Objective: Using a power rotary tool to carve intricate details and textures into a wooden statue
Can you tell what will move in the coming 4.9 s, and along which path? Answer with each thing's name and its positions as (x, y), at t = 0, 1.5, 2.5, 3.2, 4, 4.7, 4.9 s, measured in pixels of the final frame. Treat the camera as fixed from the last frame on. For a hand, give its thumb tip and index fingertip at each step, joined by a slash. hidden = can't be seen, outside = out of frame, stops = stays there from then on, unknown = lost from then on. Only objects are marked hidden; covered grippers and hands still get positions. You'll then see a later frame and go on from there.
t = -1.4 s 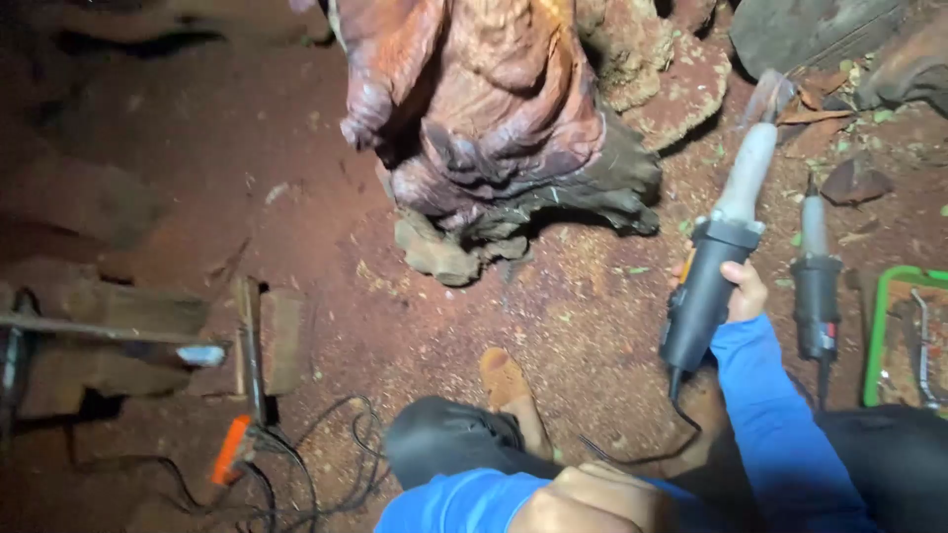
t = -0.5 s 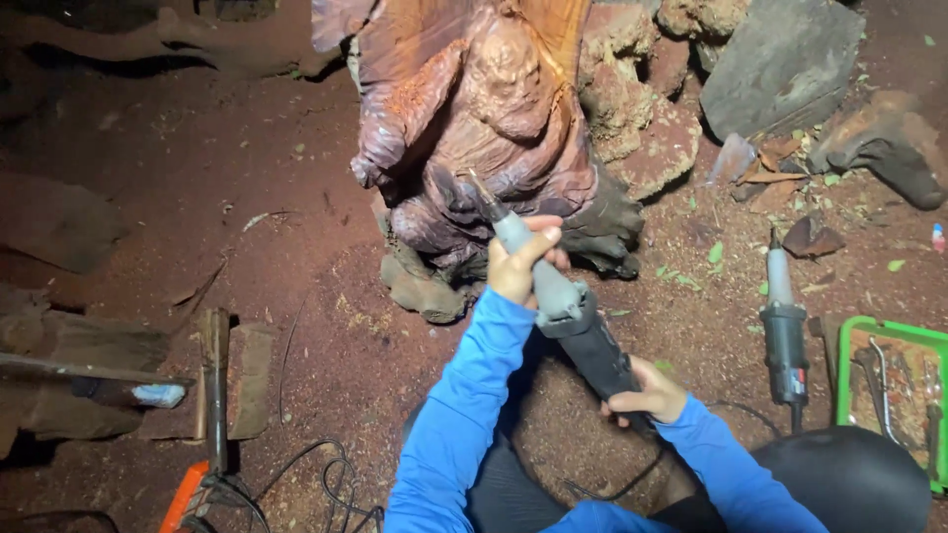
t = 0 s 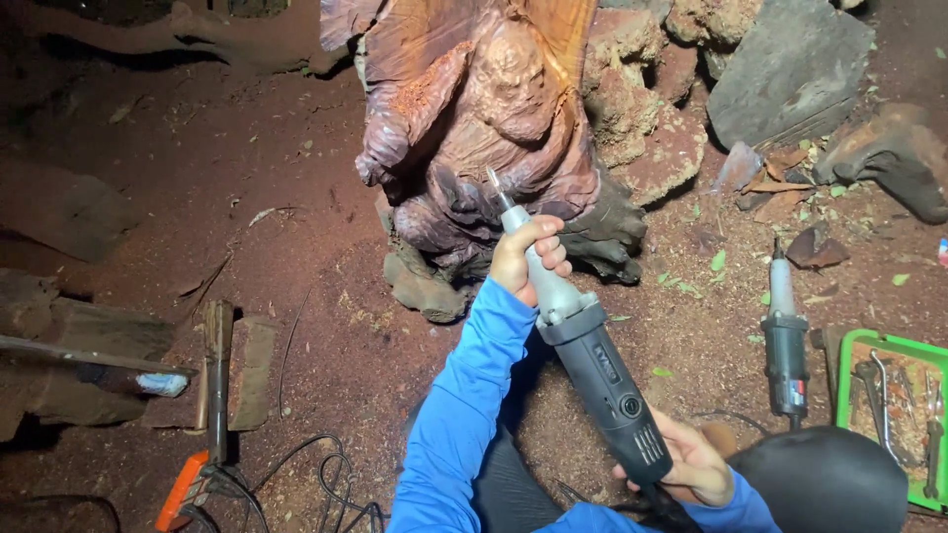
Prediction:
gray corded rotary grinder with silver neck: (575, 329) (524, 258) (535, 248) (527, 254) (483, 259) stops
left hand: (555, 227)/(557, 224) (535, 149)/(527, 159) (539, 144)/(528, 156) (523, 152)/(521, 161) (500, 150)/(500, 149) (501, 157)/(507, 150) (494, 161)/(509, 160)
right hand: (654, 471)/(630, 402) (546, 363)/(562, 277) (568, 346)/(573, 259) (552, 355)/(561, 270) (476, 365)/(504, 281) (470, 366)/(500, 282) (467, 366)/(500, 286)

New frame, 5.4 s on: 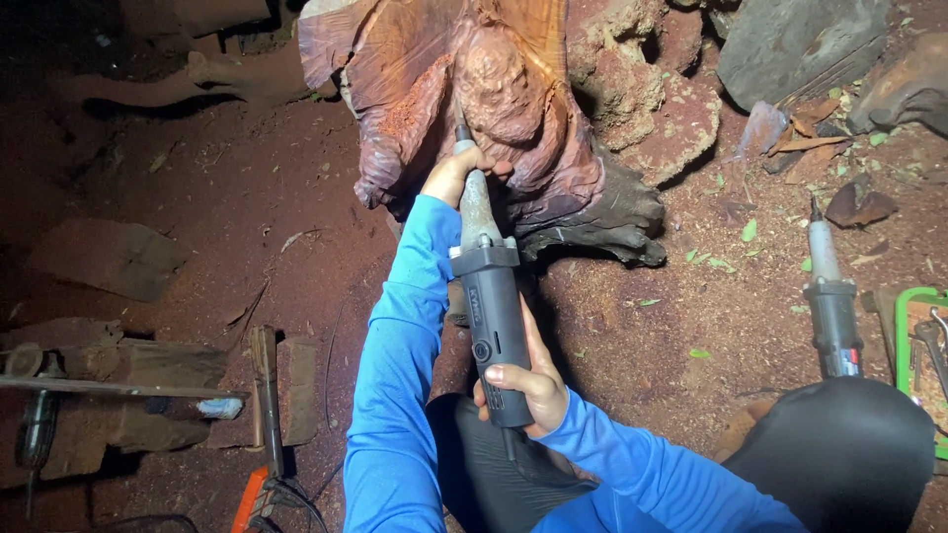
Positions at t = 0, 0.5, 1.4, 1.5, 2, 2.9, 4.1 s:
gray corded rotary grinder with silver neck: (486, 266) (493, 270) (497, 281) (500, 280) (550, 266) (558, 265) (527, 288)
left hand: (489, 163)/(493, 163) (491, 164)/(496, 163) (492, 178)/(509, 166) (494, 180)/(511, 168) (524, 155)/(530, 146) (527, 158)/(533, 144) (509, 182)/(524, 168)
right hand: (488, 372)/(511, 287) (498, 372)/(520, 289) (507, 381)/(524, 298) (512, 382)/(526, 298) (571, 356)/(577, 268) (585, 353)/(582, 265) (540, 383)/(567, 295)

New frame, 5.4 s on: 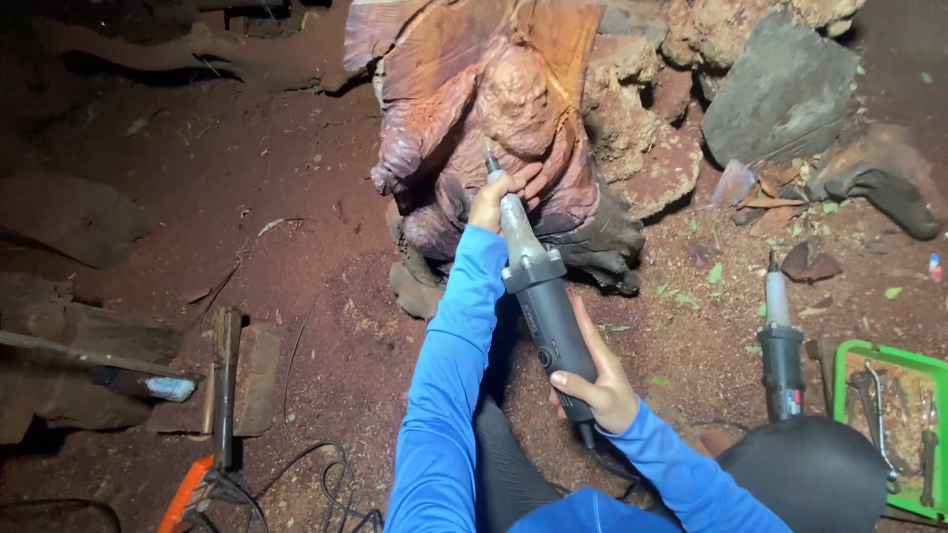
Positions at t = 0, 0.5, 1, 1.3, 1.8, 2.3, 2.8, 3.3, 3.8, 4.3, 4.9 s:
gray corded rotary grinder with silver neck: (538, 283) (537, 285) (539, 285) (547, 292) (570, 333) (563, 281) (557, 281) (531, 268) (525, 258) (526, 267) (520, 261)
left hand: (521, 185)/(540, 167) (527, 186)/(537, 167) (526, 185)/(539, 167) (553, 194)/(558, 184) (551, 234)/(560, 251) (541, 177)/(549, 168) (535, 175)/(544, 171) (529, 154)/(523, 162) (522, 149)/(522, 156) stops
right hand: (553, 375)/(580, 298) (553, 381)/(576, 303) (555, 382)/(577, 304) (559, 394)/(588, 318) (581, 417)/(573, 359) (577, 356)/(572, 315) (572, 353)/(566, 309) (539, 352)/(538, 321) (528, 342)/(530, 315) (530, 352)/(532, 323) (519, 348)/(520, 322)

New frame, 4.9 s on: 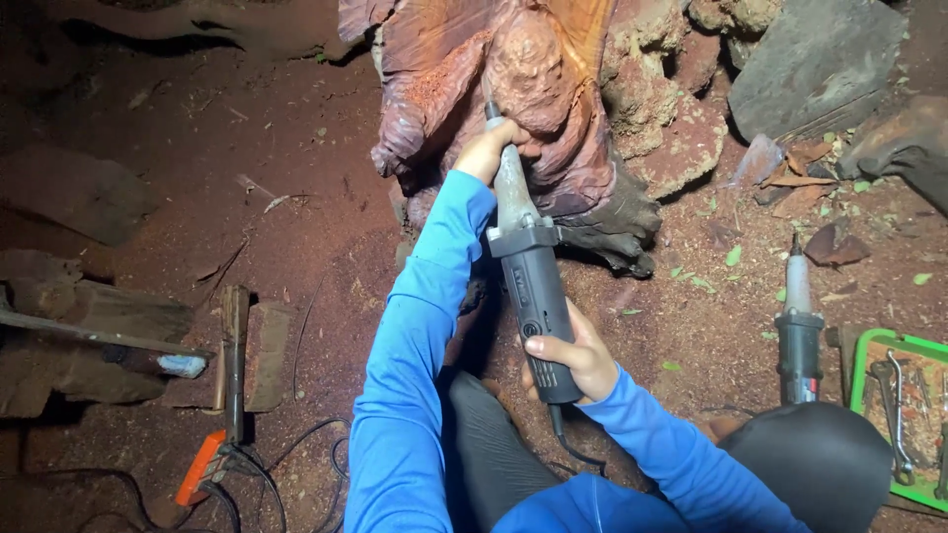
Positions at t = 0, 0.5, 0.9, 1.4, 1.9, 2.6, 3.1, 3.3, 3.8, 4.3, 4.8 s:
gray corded rotary grinder with silver neck: (526, 249) (526, 257) (528, 260) (560, 304) (591, 337) (643, 255) (782, 238) (740, 299) (706, 335) (638, 270) (632, 210)
left hand: (528, 132)/(529, 136) (529, 141)/(526, 144) (531, 149)/(528, 148) (533, 194)/(544, 181) (564, 242)/(574, 232) (564, 153)/(587, 140) (635, 147)/(651, 134) (650, 183)/(651, 173) (629, 235)/(629, 223) (573, 167)/(569, 179) (539, 143)/(528, 158)
right hand: (522, 343)/(524, 315) (523, 351)/(524, 324) (528, 355)/(530, 329) (592, 397)/(573, 348) (637, 422)/(609, 373) (743, 361)/(732, 278) outside/(912, 230) (892, 411)/(875, 332) (847, 521)/(853, 507) (755, 350)/(708, 268) (749, 269)/(708, 195)

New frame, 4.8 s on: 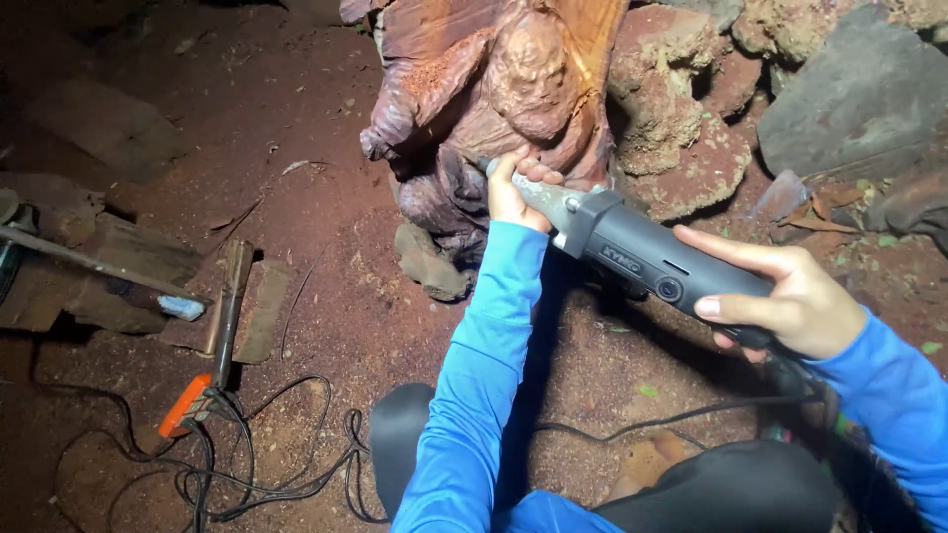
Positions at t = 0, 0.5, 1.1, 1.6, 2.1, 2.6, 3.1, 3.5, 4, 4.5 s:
gray corded rotary grinder with silver neck: (604, 231) (596, 223) (606, 228) (648, 208) (652, 183) (621, 174) (621, 176) (620, 178) (614, 177) (610, 177)
left hand: (528, 149)/(515, 163) (523, 150)/(509, 165) (532, 160)/(526, 159) (540, 137)/(547, 142) (532, 140)/(544, 110) (519, 146)/(519, 158) (519, 147)/(518, 159) (520, 147)/(517, 160) (517, 145)/(516, 159) (516, 138)/(512, 149)
right hand: (702, 311)/(678, 229) (692, 294)/(665, 215) (704, 302)/(675, 221) (796, 275)/(770, 196) (810, 234)/(774, 151) (749, 227)/(716, 145) (752, 236)/(721, 147) (747, 235)/(719, 150) (737, 236)/(712, 151) (723, 236)/(700, 155)

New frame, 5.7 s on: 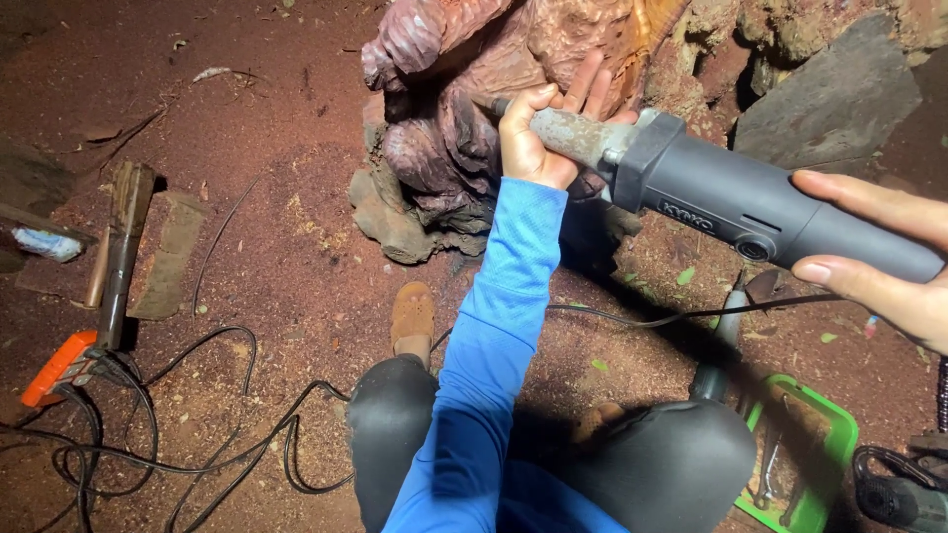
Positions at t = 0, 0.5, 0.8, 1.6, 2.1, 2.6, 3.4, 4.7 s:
gray corded rotary grinder with silver neck: (674, 172) (669, 194) (669, 206) (563, 328) (521, 309) (516, 308) (508, 310) (521, 298)
left hand: (554, 91)/(547, 101) (556, 111)/(549, 125) (563, 119)/(557, 128) (578, 199)/(564, 203) (534, 190)/(528, 189) (530, 192)/(520, 185) (521, 197)/(522, 193) (532, 179)/(531, 180)
right hand: (804, 273)/(799, 173) (795, 295)/(794, 201) (795, 313)/(796, 222) (596, 468)/(616, 366) (539, 436)/(568, 348) (532, 441)/(559, 351) (521, 440)/(549, 353) (541, 434)/(565, 346)

